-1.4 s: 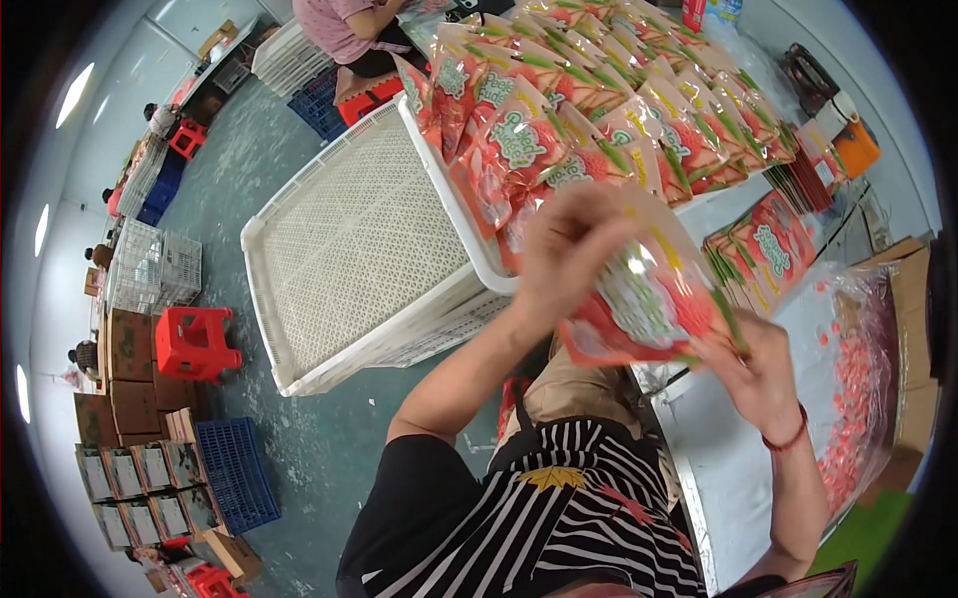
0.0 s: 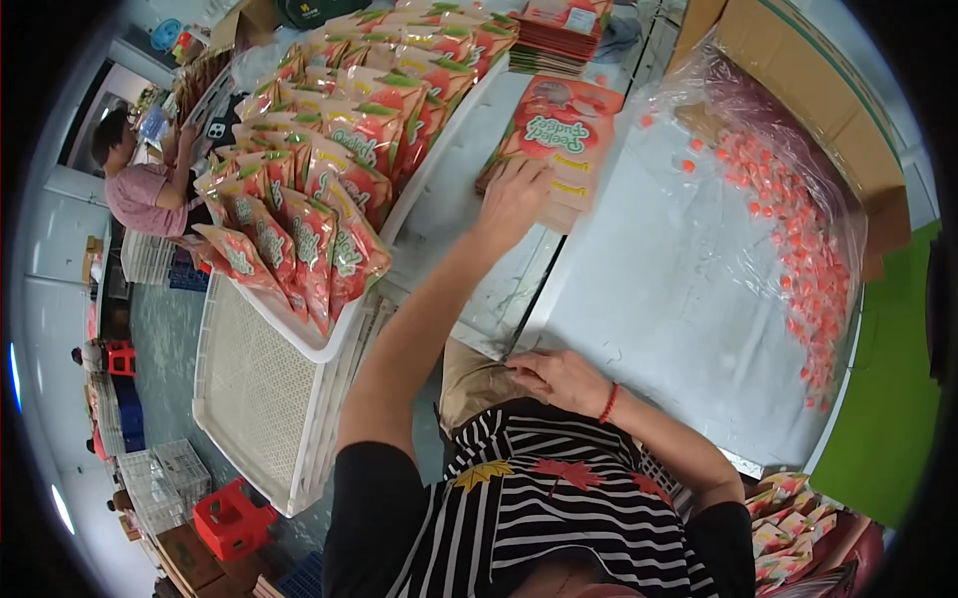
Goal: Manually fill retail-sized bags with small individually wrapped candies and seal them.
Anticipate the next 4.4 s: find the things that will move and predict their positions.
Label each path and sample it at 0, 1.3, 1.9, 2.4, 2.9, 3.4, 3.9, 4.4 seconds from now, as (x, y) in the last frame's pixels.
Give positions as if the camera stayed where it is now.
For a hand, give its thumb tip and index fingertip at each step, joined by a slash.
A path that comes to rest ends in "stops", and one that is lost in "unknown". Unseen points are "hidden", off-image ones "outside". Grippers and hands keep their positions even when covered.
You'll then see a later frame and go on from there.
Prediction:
empty peach candy pouch: (560, 129) (561, 127) (570, 122) (563, 138) (580, 172) (597, 201) (595, 282) (612, 258)
left hand: (543, 188)/(546, 168) (528, 171)/(544, 151) (541, 171)/(550, 155) (569, 195)/(550, 189) (584, 215)/(576, 205) (635, 278)/(655, 256) (618, 361)/(668, 283) (643, 292)/(670, 253)
right hand: (521, 379)/(513, 363) (553, 352)/(546, 341) (555, 352)/(547, 340) (593, 228)/(593, 215) (608, 243)/(609, 240) (642, 258)/(625, 244) (642, 261)/(613, 248) (661, 286)/(643, 281)

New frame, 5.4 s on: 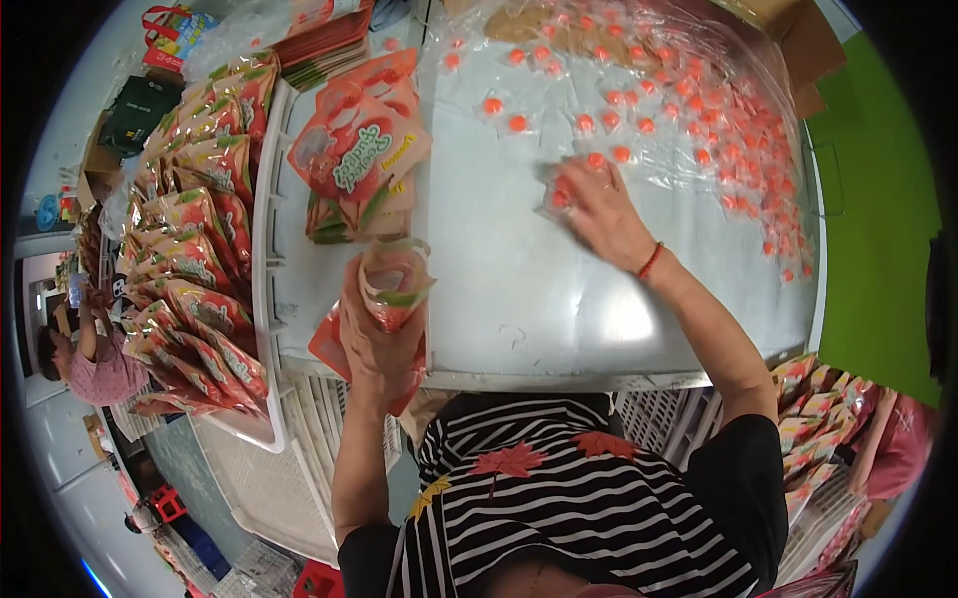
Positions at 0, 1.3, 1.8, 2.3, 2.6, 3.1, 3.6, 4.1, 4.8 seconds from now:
empty peach candy pouch: (380, 318) (366, 329) (367, 327) (361, 324) (362, 322) (357, 330) (354, 333) (359, 306) (358, 318)
bunch of wrapped red candies: (573, 185) (581, 216) (480, 273) (484, 280) stops
bunch of wrapped red candies: hidden hidden (636, 123) (607, 127) (597, 177) (585, 195) (578, 202) (568, 201) (539, 272)
left hand: (419, 298)/(360, 254) (395, 308)/(331, 272) (395, 309)/(329, 270) (389, 308)/(325, 271) (391, 307)/(327, 269) (386, 312)/(320, 278) (388, 316)/(319, 280) (393, 292)/(323, 254) (394, 303)/(323, 267)
right hand: (565, 209)/(562, 168) (613, 216)/(630, 174) (464, 282)/(458, 240) (582, 149)/(588, 119) (704, 131)/(677, 117) (615, 137)/(590, 127) (645, 142)/(614, 137) (544, 238)/(547, 189) (541, 64)/(537, 53)

